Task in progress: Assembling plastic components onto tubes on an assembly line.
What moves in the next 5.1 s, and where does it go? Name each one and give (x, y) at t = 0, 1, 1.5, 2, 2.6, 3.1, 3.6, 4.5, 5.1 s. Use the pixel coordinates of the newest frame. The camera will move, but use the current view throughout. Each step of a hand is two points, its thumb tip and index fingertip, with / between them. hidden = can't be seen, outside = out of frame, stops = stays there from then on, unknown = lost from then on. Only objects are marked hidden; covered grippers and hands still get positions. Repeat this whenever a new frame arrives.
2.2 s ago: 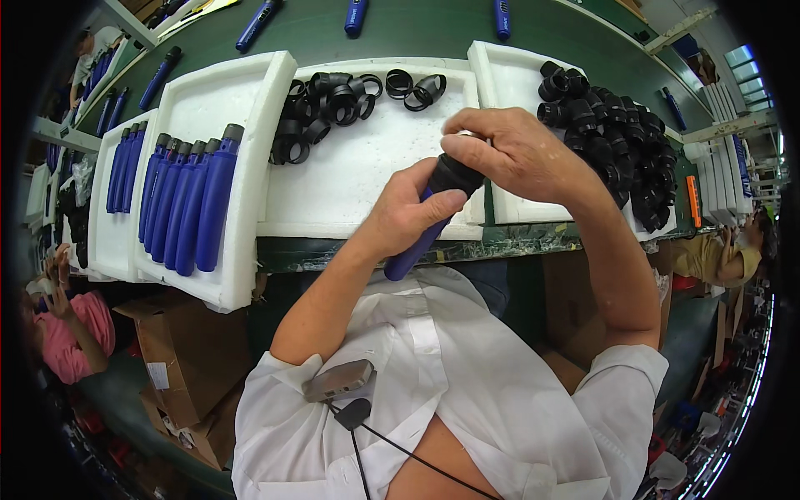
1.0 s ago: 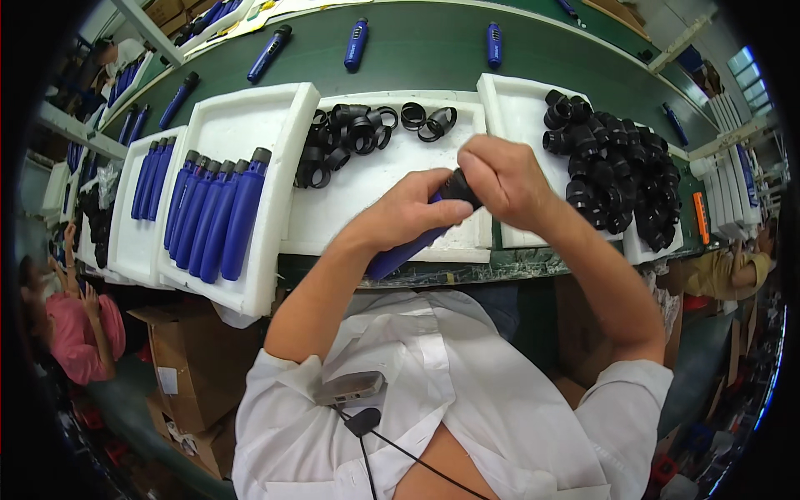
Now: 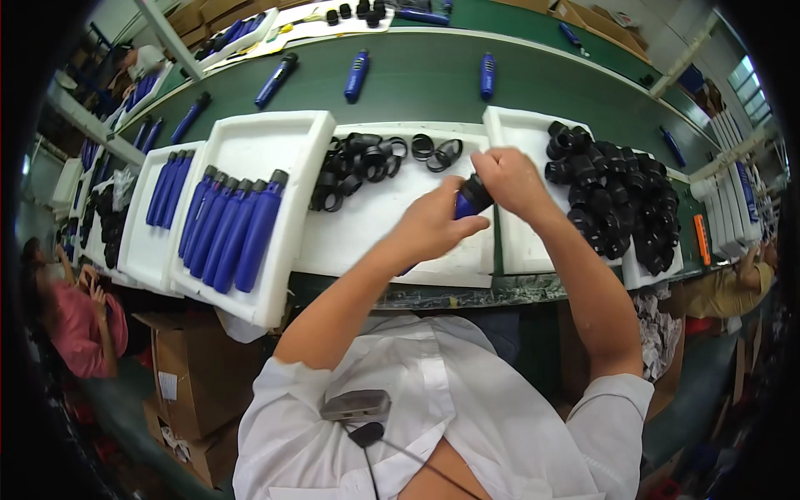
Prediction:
blue microphone tube: (448, 222) (504, 221) (511, 200) (432, 67) (316, 73) stops
blue microphone tube: (358, 76) (358, 76) (358, 76) (358, 76) (324, 72) (451, 55) (442, 63) (274, 134) (388, 209)
blue microphone tube: (486, 75) (486, 75) (486, 75) (486, 75) (486, 75) (449, 54) (425, 44) (318, 95) (251, 143)
black mesh microphone head: (478, 191) (542, 170) (514, 159) (433, 37) (315, 56) stops
left hand: (480, 222)/(460, 202) (507, 249)/(502, 246) (497, 236)/(487, 231) (442, 89)/(427, 89) (330, 77)/(312, 82) (470, 73)/(450, 67) (453, 80)/(431, 66) (281, 165)/(282, 125) (419, 228)/(406, 196)
right hand: (479, 160)/(485, 177) (536, 135)/(513, 140) (507, 130)/(497, 140) (495, 148)/(489, 152) (454, 234)/(456, 222) (466, 229)/(464, 223) (464, 223)/(462, 217) (432, 182)/(433, 178) (457, 180)/(454, 186)

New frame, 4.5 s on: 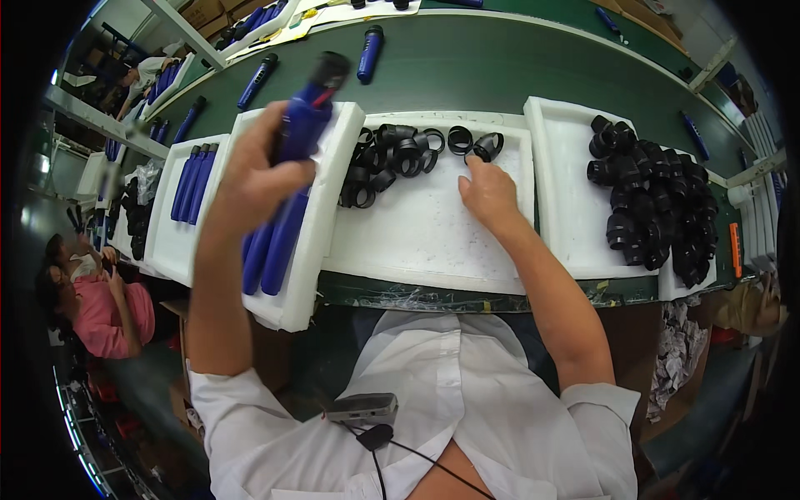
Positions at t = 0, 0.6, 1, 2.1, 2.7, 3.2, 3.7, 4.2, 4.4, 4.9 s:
blue microphone tube: (295, 135) (428, 221) (446, 231) (434, 228) (402, 193) (441, 232) (453, 248) (462, 252) (457, 243) (446, 246)
blue microphone tube: (361, 82) (274, 138) stops
black mesh microphone head: hidden hidden hidden (491, 187) (440, 180) (515, 220) (507, 228) (503, 237) (501, 230) (494, 225)
black plastic ring: (480, 154) (484, 175) (483, 211) (477, 215) (416, 164) (474, 226) hidden hidden hidden hidden
left hand: (305, 168)/(305, 122) (455, 232)/(443, 197) (481, 243)/(464, 192) (478, 239)/(471, 198) (426, 184)/(415, 166) (477, 248)/(473, 206) (490, 260)/(488, 216) (478, 267)/(481, 226) (472, 265)/(474, 226) (478, 259)/(478, 220)
right hand: (470, 177)/(470, 173) (498, 183)/(494, 188) (481, 229)/(493, 188) (541, 201)/(547, 185) (437, 196)/(446, 154) (518, 244)/(511, 196) (514, 246)/(505, 208) (502, 256)/(495, 225) (492, 242)/(492, 222) (500, 223)/(509, 217)

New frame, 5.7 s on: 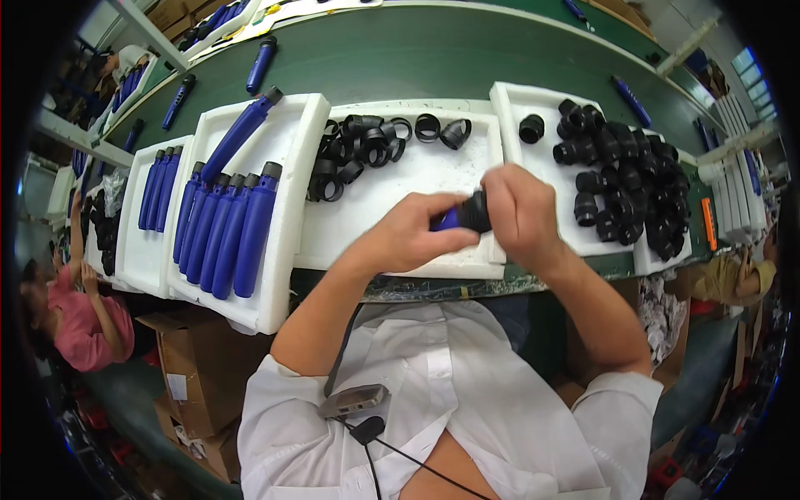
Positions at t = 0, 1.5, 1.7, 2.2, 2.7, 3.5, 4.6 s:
blue microphone tube: (431, 225) (488, 210) (489, 216) (497, 189) (473, 69) (333, 56) (333, 56)
blue microphone tube: (239, 135) (239, 135) (239, 135) (239, 135) (239, 135) (230, 143) (373, 204)
black mesh microphone head: (479, 211) (525, 155) (517, 167) (526, 143) (493, 33) (333, 34) (333, 34)
left hand: (478, 235)/(472, 216) (496, 249)/(491, 236) (499, 242)/(488, 224) (491, 213)/(473, 200) (459, 107)/(438, 101) (281, 105)/(266, 87) (402, 213)/(382, 176)
right hand: (474, 179)/(473, 180) (553, 113)/(529, 121) (522, 119)/(517, 137) (512, 109)/(508, 126) (529, 97)/(530, 101) (443, 209)/(444, 200) (450, 159)/(450, 162)

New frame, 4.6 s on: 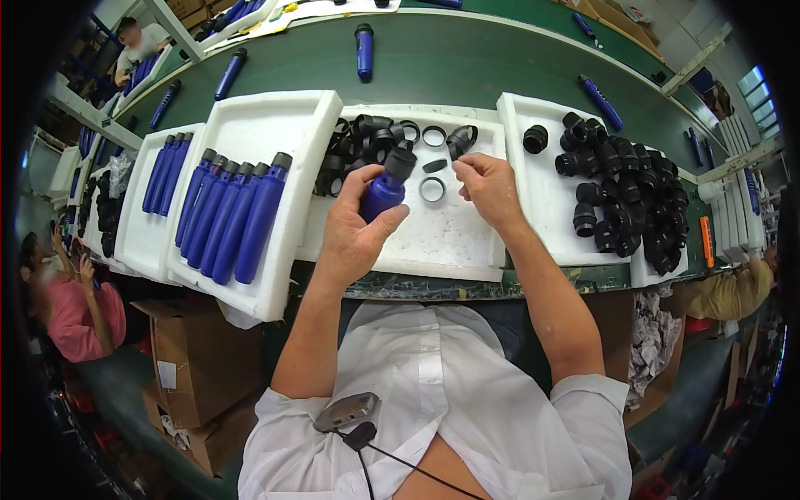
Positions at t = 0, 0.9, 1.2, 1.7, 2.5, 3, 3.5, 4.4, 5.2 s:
blue microphone tube: (380, 197) (418, 223) (418, 227) (414, 219) (414, 235) (412, 233) (413, 235) (415, 236) (440, 265)
black mesh microphone head: (535, 139) (535, 139) (535, 139) (535, 143) (476, 215) (471, 213) (477, 215) (475, 218) (509, 199)
black plastic ring: (456, 152) (449, 206) (446, 207) (442, 209) hidden hidden hidden hidden hidden
left hand: (407, 209)/(389, 173) (448, 231)/(445, 187) (452, 235)/(448, 194) (448, 229)/(436, 187) (459, 246)/(452, 205) (458, 244)/(451, 204) (462, 249)/(454, 206) (463, 248)/(457, 207) (494, 236)/(487, 224)
right hand: (455, 163)/(454, 166) (450, 221)/(450, 184) (448, 217)/(445, 201) (525, 127)/(536, 136) (472, 230)/(470, 197) (476, 213)/(474, 197) (493, 227)/(479, 195) (482, 214)/(486, 208) (503, 175)/(483, 172)

